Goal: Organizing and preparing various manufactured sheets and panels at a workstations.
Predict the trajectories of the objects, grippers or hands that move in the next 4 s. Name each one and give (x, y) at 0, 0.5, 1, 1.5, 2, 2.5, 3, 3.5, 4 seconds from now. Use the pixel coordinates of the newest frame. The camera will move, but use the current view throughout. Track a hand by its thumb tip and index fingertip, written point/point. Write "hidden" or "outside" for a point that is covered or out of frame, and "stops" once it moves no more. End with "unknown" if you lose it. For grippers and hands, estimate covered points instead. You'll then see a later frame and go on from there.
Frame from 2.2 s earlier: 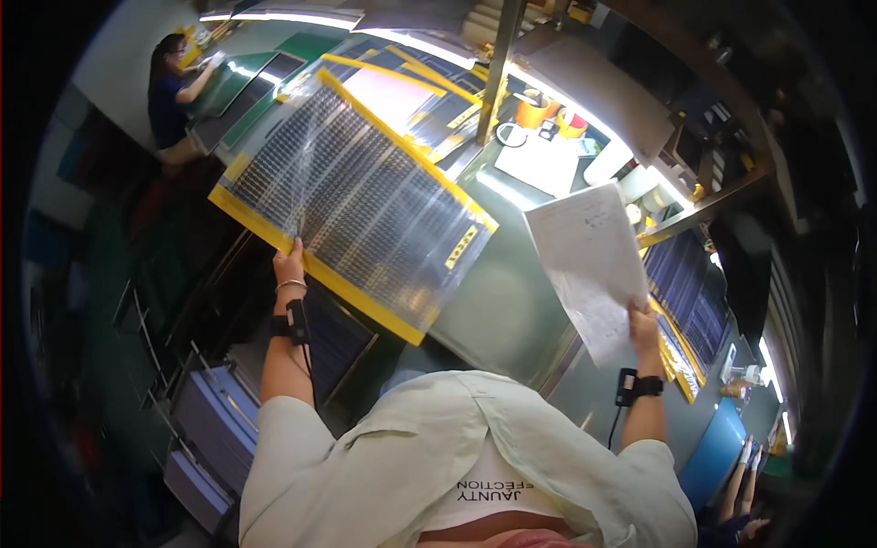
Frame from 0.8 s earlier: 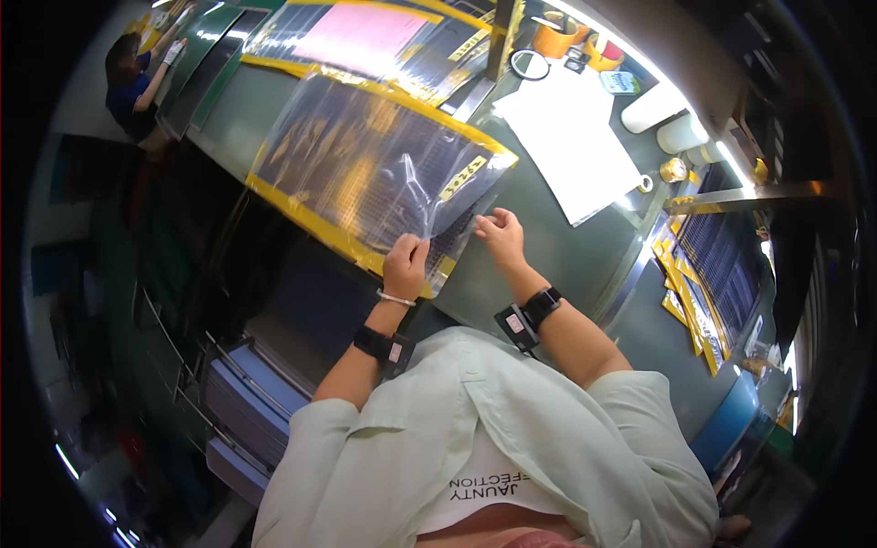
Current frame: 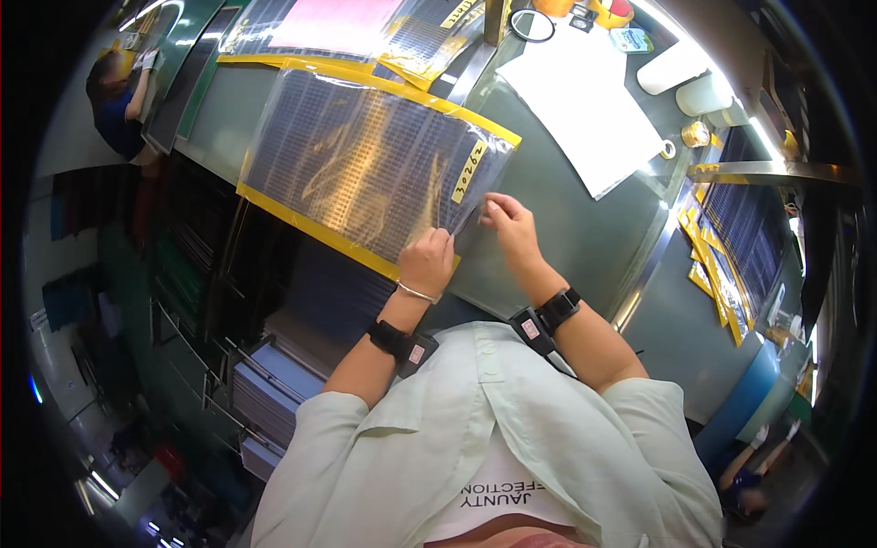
yellow-edged plastic sleeve of films: (373, 167) (366, 172) (367, 172) (368, 159) (372, 150) (377, 160) (375, 167) (364, 177) (352, 182)
white paper form: (586, 116) (586, 116) (586, 116) (586, 116) (586, 116) (586, 116) (586, 116) (574, 117) (604, 247)
left hand: (452, 240)/(445, 243) (444, 230)/(438, 237) (451, 238)/(440, 237) (454, 229)/(436, 198) (466, 199)/(456, 203) (463, 207)/(456, 208) (453, 230)/(446, 229) (446, 260)/(434, 253) (526, 201)/(531, 153)
right hand: (489, 204)/(482, 198) (484, 196)/(479, 192) (454, 206)/(457, 214) (462, 192)/(461, 209) (480, 175)/(477, 185) (492, 191)/(491, 197) (513, 193)/(515, 199) (623, 151)/(642, 139) (650, 211)/(650, 198)

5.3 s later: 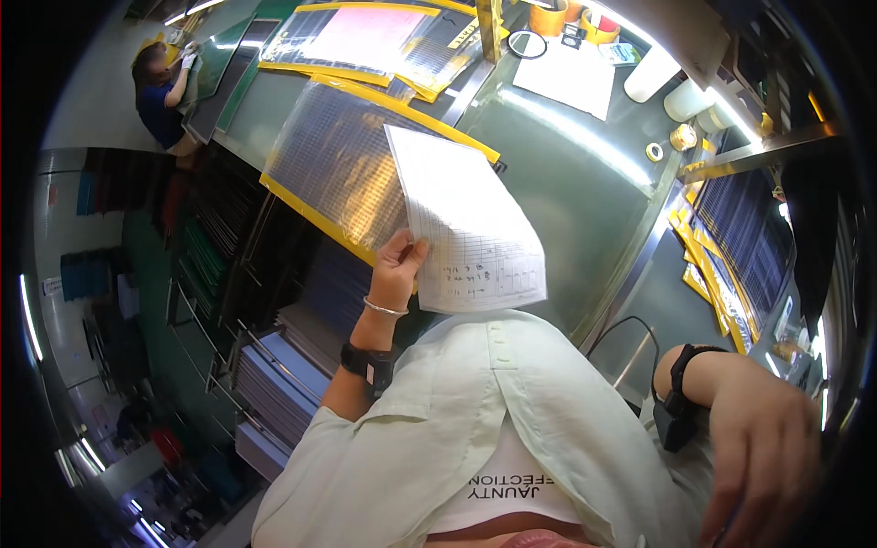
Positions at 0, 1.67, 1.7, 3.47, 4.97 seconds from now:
yellow-edged plastic sleeve of films: (359, 171) (377, 182) (375, 180) (446, 184) (396, 140)
white paper form: (469, 226) (493, 221) (495, 222) (524, 206) (470, 176)
left hand: (424, 244)/(431, 235) (366, 239)/(377, 246) (366, 238)/(376, 246) (399, 234)/(410, 233) (355, 183)/(354, 179)

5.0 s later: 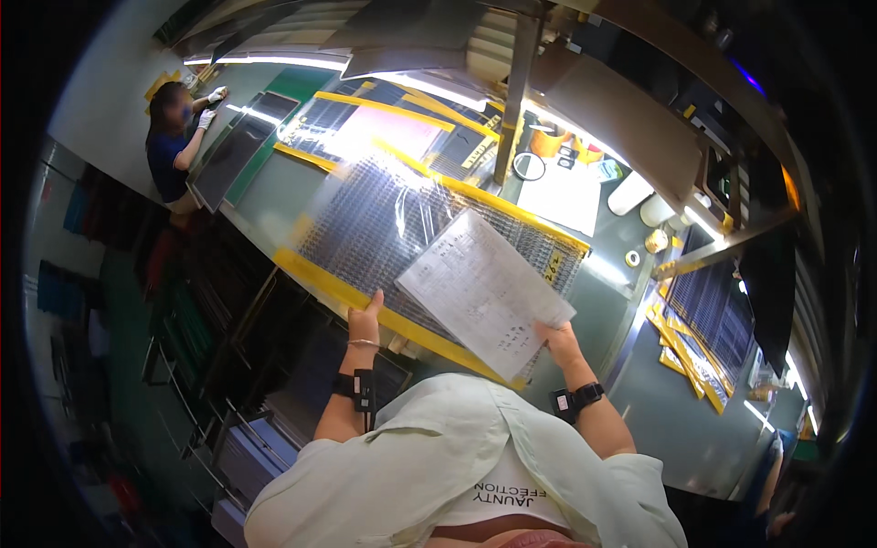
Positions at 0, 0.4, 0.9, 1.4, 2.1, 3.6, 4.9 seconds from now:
yellow-edged plastic sleeve of films: (425, 258) (384, 189) (400, 158) (398, 156) (405, 149) stops
white paper form: (484, 292) (427, 226) (431, 175) (427, 161) stops
left hand: (378, 290)/(376, 285) (389, 228)/(386, 233) (391, 179)/(381, 183) (391, 179)/(379, 178) (445, 276)/(439, 268) (465, 326)/(458, 297) (526, 338)/(515, 308)
right hand: (537, 324)/(535, 313) (468, 253)/(471, 242) (486, 209)/(498, 201) (567, 350)/(564, 346) (598, 384)/(595, 378) (768, 337)/(755, 339) (669, 301)/(672, 300)

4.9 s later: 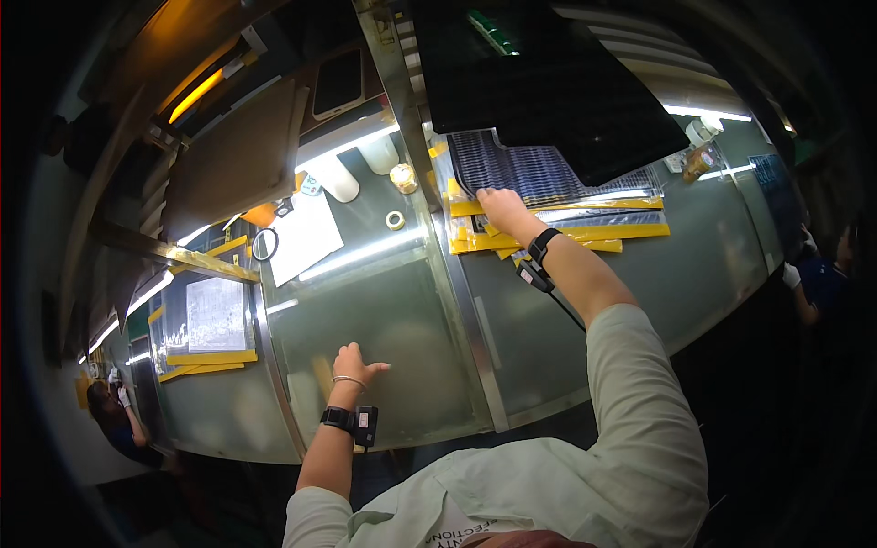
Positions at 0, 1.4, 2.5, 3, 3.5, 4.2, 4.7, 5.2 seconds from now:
dark striped film sheets: (548, 171) (584, 332) (566, 326) (568, 336) (609, 325) (545, 182) (503, 230) hidden
left hand: (386, 369)/(355, 355) (460, 343)/(468, 347) (457, 373)/(461, 374) (443, 376)/(443, 358) (449, 343)/(451, 327) (467, 205)/(448, 201) (371, 456)/(374, 453) (343, 479)/(346, 478)
right hand: (482, 205)/(486, 200) (567, 281)/(567, 276) (446, 250)/(457, 244) (630, 401)/(629, 417) (655, 383)/(662, 371) (610, 409)/(605, 405) (417, 341)/(410, 333) (150, 312)/(118, 296)

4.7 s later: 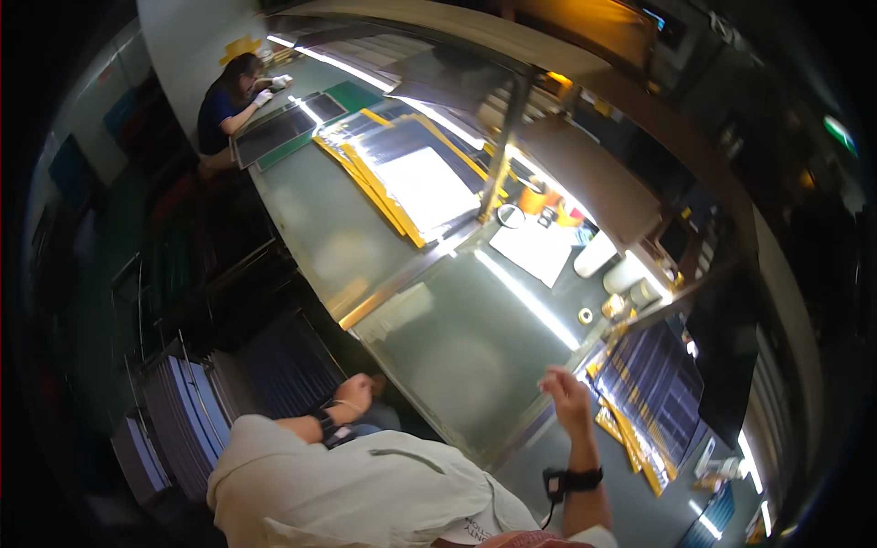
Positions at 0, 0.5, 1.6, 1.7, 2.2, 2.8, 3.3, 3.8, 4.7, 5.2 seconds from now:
clear film with dotted pattern: hidden (430, 93) (363, 207) (336, 228) (329, 243) stops
pale blue copper-edged panel: hidden (430, 93) (363, 207) (336, 228) (329, 243) stops
pale blue copper-edged panel: hidden hidden hidden hidden hidden hidden hidden (173, 321) (344, 267) (474, 358)
pale panel with dotted pattern: hidden hidden (365, 272) (360, 286) (285, 190) stops
left hand: (368, 383)/(369, 384) (308, 360)/(311, 362) (306, 241)/(321, 236) (295, 253)/(309, 246) (284, 338)/(284, 343) (309, 362)/(306, 366) (302, 364)/(301, 369) (156, 343)/(152, 353) (281, 203)/(286, 209) (427, 251)/(434, 229)
right hand: (551, 380)/(549, 373) (417, 123)/(422, 84) (373, 284)/(349, 270) (373, 293)/(347, 279) (353, 306)/(344, 284) (355, 309)/(351, 292) (357, 307)/(351, 292) (329, 318)/(322, 305) (405, 312)/(395, 303) (454, 416)/(446, 411)

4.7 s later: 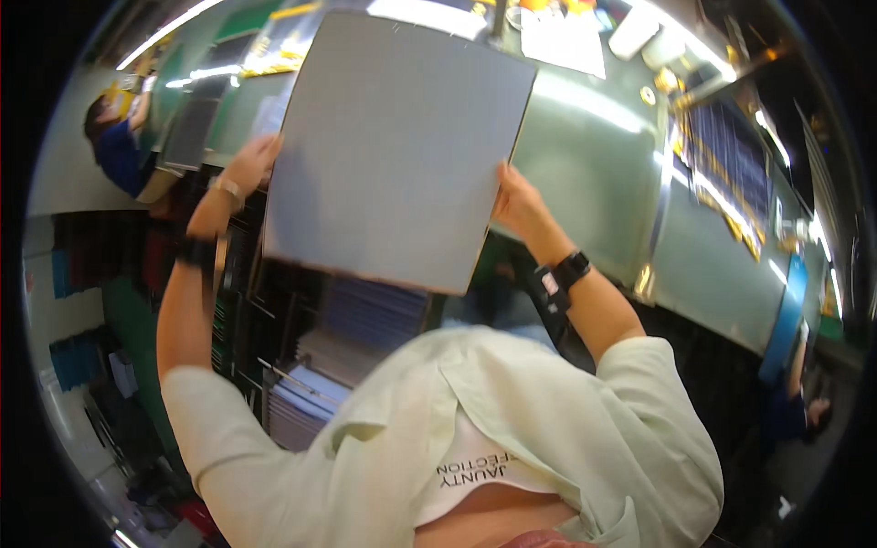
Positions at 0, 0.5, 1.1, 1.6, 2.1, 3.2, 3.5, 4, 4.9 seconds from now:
clear film with dotted pattern: (349, 147) (349, 147) (352, 140) (368, 145) (369, 143) (340, 97) (521, 148) (529, 205) (547, 204)
pale blue copper-edged panel: (274, 116) (274, 116) (341, 139) (345, 150) (350, 148) (345, 159) (349, 143) stops
pale blue copper-edged panel: (393, 158) (568, 178) (562, 189) stops
left hand: (279, 142)/(287, 145) (491, 87)/(479, 62) (351, 228)/(359, 240) (353, 232)/(388, 228) (357, 224)/(385, 213) (316, 209)/(322, 221) (347, 166)/(381, 161) (442, 167)/(444, 169) (471, 146)/(471, 149)
right hand: (503, 163)/(484, 160) (592, 246)/(578, 244) (519, 259)/(525, 264) (395, 248)/(384, 228) (392, 246)/(383, 221) (399, 34)/(371, 43) (583, 229)/(581, 208) (619, 290)/(615, 294) (630, 285)/(635, 291)

